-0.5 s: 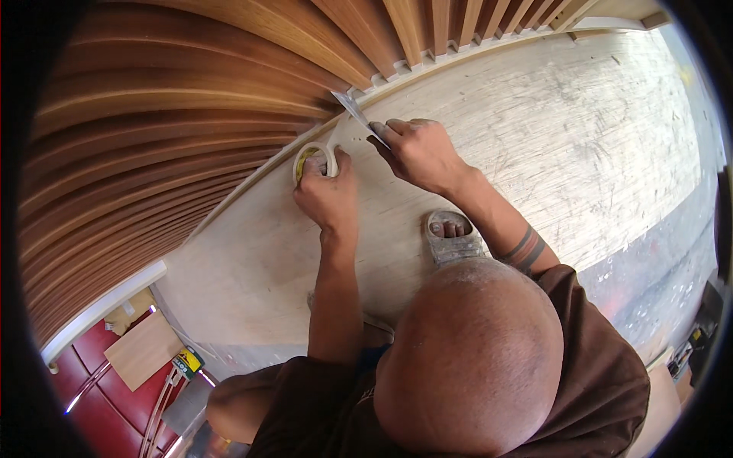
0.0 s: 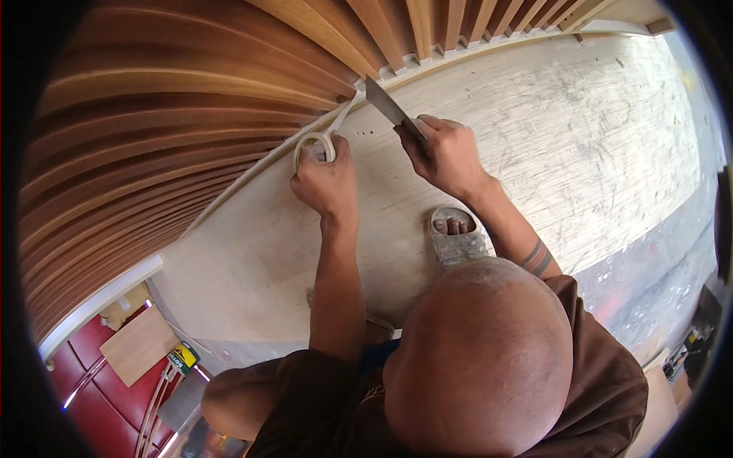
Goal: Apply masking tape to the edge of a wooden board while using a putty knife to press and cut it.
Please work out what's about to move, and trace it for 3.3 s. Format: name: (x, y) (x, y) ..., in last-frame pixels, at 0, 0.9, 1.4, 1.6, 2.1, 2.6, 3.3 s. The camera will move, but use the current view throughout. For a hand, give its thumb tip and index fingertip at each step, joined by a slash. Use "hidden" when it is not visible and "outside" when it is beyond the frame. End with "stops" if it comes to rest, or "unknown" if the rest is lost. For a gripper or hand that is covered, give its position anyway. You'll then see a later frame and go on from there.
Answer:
roll of masking tape: (314, 152) (317, 143) (339, 137) (331, 148) (341, 135) (336, 141) (324, 140)
metal putty knife: (395, 111) (385, 107) (371, 113) (358, 120) (366, 113) (400, 101) (377, 93)
left hand: (335, 131)/(326, 148) (336, 120)/(334, 143) (358, 140)/(343, 131) (347, 179)/(335, 152) (334, 176)/(347, 156) (343, 170)/(346, 144) (333, 169)/(330, 143)
right hand: (402, 137)/(409, 134) (389, 128)/(395, 127) (373, 133)/(373, 117) (365, 138)/(371, 131) (376, 134)/(382, 131) (409, 119)/(410, 107) (394, 107)/(388, 89)

